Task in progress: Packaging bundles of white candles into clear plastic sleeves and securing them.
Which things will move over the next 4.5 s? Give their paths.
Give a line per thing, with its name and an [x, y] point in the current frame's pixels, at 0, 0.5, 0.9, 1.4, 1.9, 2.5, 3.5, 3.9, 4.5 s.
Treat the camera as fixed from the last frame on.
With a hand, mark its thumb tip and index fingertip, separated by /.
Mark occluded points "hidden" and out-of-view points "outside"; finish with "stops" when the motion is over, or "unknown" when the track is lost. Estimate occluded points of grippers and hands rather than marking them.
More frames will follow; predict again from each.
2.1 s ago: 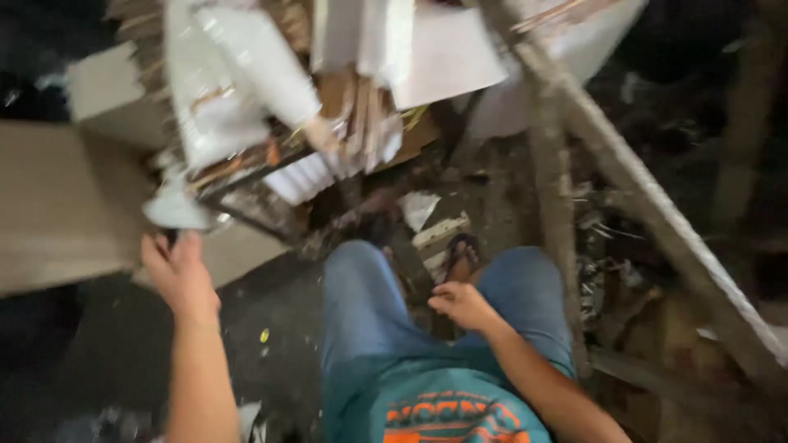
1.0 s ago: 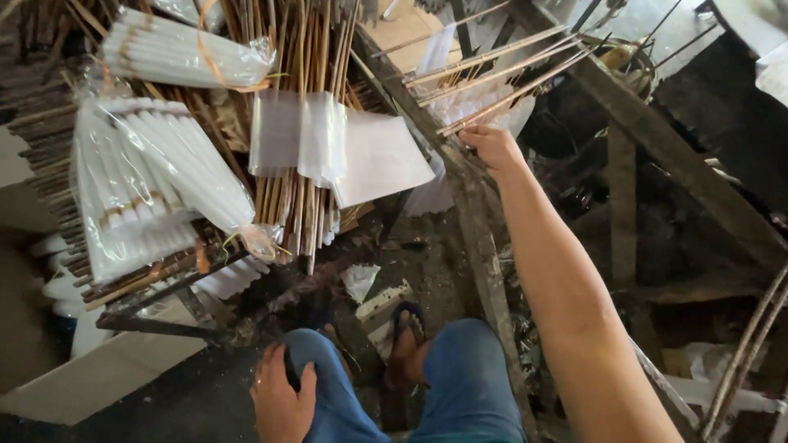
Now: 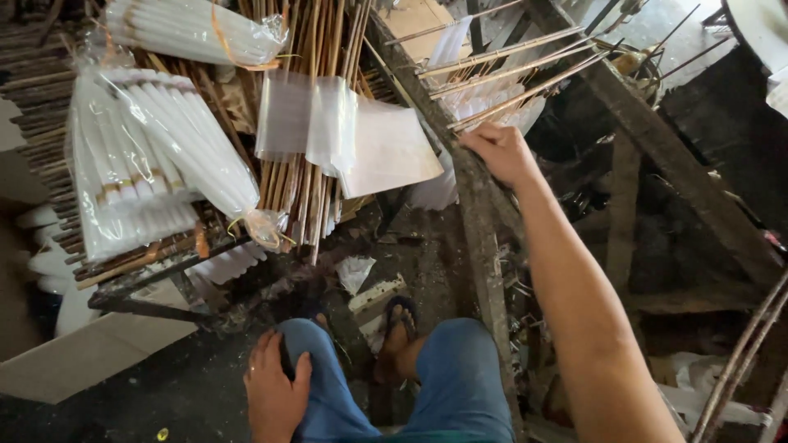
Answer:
bundle of white candles: hidden hidden hidden [510, 177] [580, 293] outside [412, 367] stops
clear plastic sleeve: hidden hidden hidden hidden hidden hidden [299, 113] [289, 117] [278, 110]
left hand: [304, 349]/[279, 334] [306, 348]/[282, 333] [306, 346]/[283, 332] [304, 353]/[278, 335] outside/[474, 422] outside/[263, 420] [292, 155]/[294, 116] [269, 146]/[246, 153] [234, 101]/[215, 132]
right hand: [464, 136]/[459, 141] [469, 135]/[470, 147] [486, 133]/[507, 143] [535, 133]/[533, 141] [677, 195]/[649, 191] outside [435, 327]/[383, 339] [431, 330]/[384, 339] [422, 331]/[381, 338]

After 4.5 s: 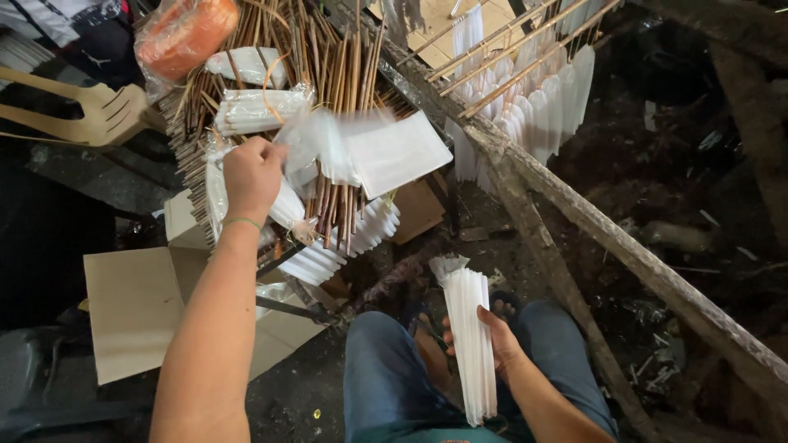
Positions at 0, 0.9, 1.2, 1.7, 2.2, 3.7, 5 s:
bundle of white candles: [472, 342] [472, 335] [473, 347] [419, 368] [429, 367] [496, 392] [485, 420]
clear plastic sleeve: [308, 145] [357, 326] [385, 382] [362, 398] [372, 391] [427, 315] [428, 326]
left hand: [279, 148]/[270, 172] [301, 311]/[309, 311] [363, 390]/[369, 410] [346, 367]/[335, 351] [361, 326]/[357, 331] [417, 331]/[413, 294] [431, 374]/[455, 325]
right hand: [480, 308]/[447, 318] [463, 306]/[459, 305] [481, 314]/[445, 330] [411, 334]/[386, 358] [425, 331]/[394, 346] [506, 354]/[457, 380] [443, 376]/[448, 343]

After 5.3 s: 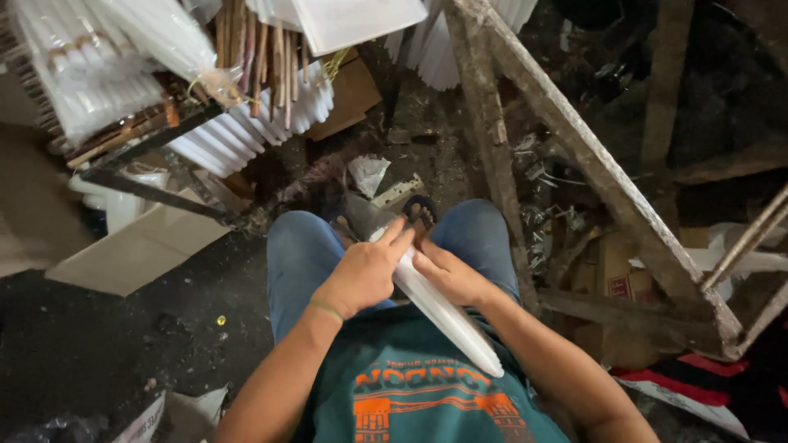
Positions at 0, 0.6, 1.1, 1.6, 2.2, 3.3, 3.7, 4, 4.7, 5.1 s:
bundle of white candles: [437, 305] [415, 292] [273, 251] [292, 242] [261, 250] [273, 262] [284, 265] [268, 272] [272, 278] [275, 278]
clear plastic sleeve: [373, 221] [346, 231] [306, 259] [302, 262] [262, 253] [273, 259] [263, 276] [268, 272] [273, 277] [275, 278]
left hand: [382, 266]/[416, 229] [362, 270]/[367, 236] [293, 291]/[297, 284] [282, 290]/[272, 235] [242, 304]/[206, 214] [292, 277]/[270, 241] [303, 284]/[283, 255] [292, 270]/[279, 245] [296, 290]/[274, 254] [264, 235]/[262, 232]
right hand: [410, 249]/[402, 244] [387, 252]/[374, 266] [325, 251]/[315, 234] [316, 234]/[293, 213] [298, 205]/[287, 177] [268, 277]/[243, 198] [213, 253]/[193, 237] [274, 262]/[261, 257] [281, 244]/[285, 254] [266, 255]/[251, 231]

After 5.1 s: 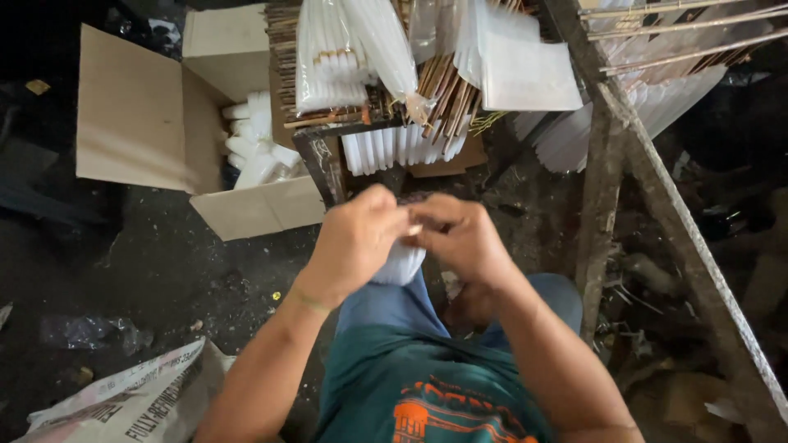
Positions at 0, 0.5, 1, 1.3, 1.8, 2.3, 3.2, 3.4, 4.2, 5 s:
bundle of white candles: [400, 258] [398, 248] [395, 255] [383, 248] [382, 250] [384, 257] [414, 270] [420, 275] [408, 319] [411, 289]
clear plastic sleeve: [400, 258] [400, 254] [396, 260] [384, 254] [383, 253] [384, 259] [413, 272] [419, 277] [408, 319] [411, 289]
yellow tying string: hidden hidden hidden hidden hidden hidden [477, 181] [452, 255] hidden [391, 338]
left hand: [409, 222]/[406, 220] [428, 332]/[418, 321] [418, 276]/[413, 278] [408, 266]/[405, 266] [399, 292]/[413, 308] [390, 311]/[395, 327] [402, 319]/[398, 344] [405, 307]/[404, 330] [402, 333]/[390, 345] [387, 311]/[378, 318]
right hand: [400, 239]/[399, 216] [426, 310]/[415, 298] [410, 317]/[402, 317] [409, 307]/[401, 310] [397, 326]/[417, 323] [456, 220]/[457, 224] [476, 208]/[483, 220] [483, 288]/[484, 293] [388, 284]/[405, 288] [402, 315]/[398, 312]

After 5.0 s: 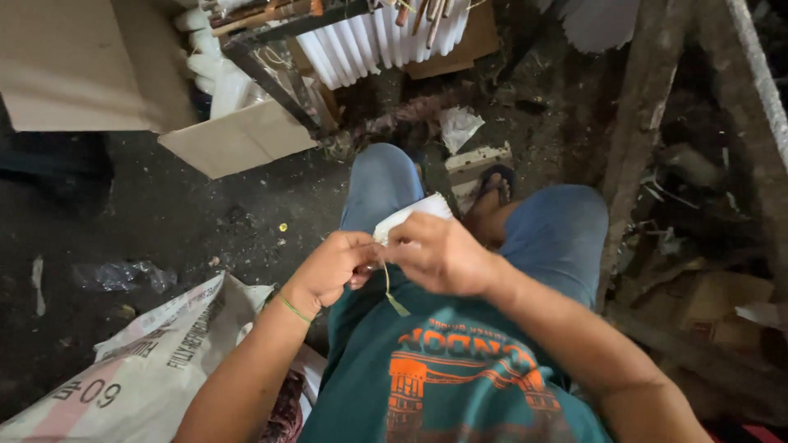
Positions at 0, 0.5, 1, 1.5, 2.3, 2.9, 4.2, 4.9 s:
bundle of white candles: [409, 224] [411, 244] [395, 240] [409, 222] [398, 229] [364, 225] [394, 248] [392, 247]
clear plastic sleeve: [409, 224] [409, 248] [393, 241] [409, 222] [395, 228] [364, 225] [394, 248] [392, 247]
yellow tying string: [388, 283] [393, 265] [365, 277] [412, 258] [379, 250] [367, 281] [412, 214] [404, 214]
left hand: [384, 250]/[375, 258] [394, 258]/[392, 268] [365, 241]/[361, 253] [383, 245]/[378, 253] [366, 227]/[361, 247] [346, 250]/[344, 275] [369, 237]/[387, 235] [361, 245]/[381, 242]
right hand: [394, 262]/[390, 259] [381, 229]/[383, 230] [360, 211]/[366, 200] [398, 251]/[391, 253] [396, 200]/[387, 193] [374, 277]/[369, 283] [389, 220]/[390, 222] [390, 211]/[389, 223]

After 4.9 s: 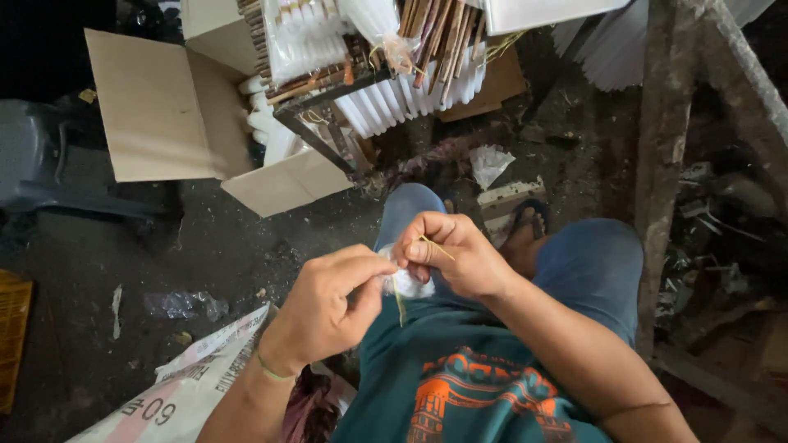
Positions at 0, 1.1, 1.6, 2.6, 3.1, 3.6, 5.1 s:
bundle of white candles: [408, 278] [411, 272] [407, 258] [400, 262] [405, 259] [409, 257] [438, 237]
clear plastic sleeve: [408, 278] [411, 272] [407, 258] [400, 262] [405, 259] [409, 257] [438, 237]
yellow tying string: [419, 249] [405, 254] [412, 246] [397, 270] [409, 273] [427, 264] [439, 193]
left hand: [379, 276]/[397, 273] [403, 259]/[404, 263] [412, 261]/[413, 266] [386, 243]/[387, 239] [410, 259]/[416, 275] [414, 265]/[422, 272] [426, 277]/[390, 232]
right hand: [406, 246]/[407, 257] [411, 275]/[411, 278] [415, 265]/[422, 261] [406, 284]/[402, 282] [414, 286]/[411, 297] [427, 262]/[435, 249] [433, 252]/[451, 218]

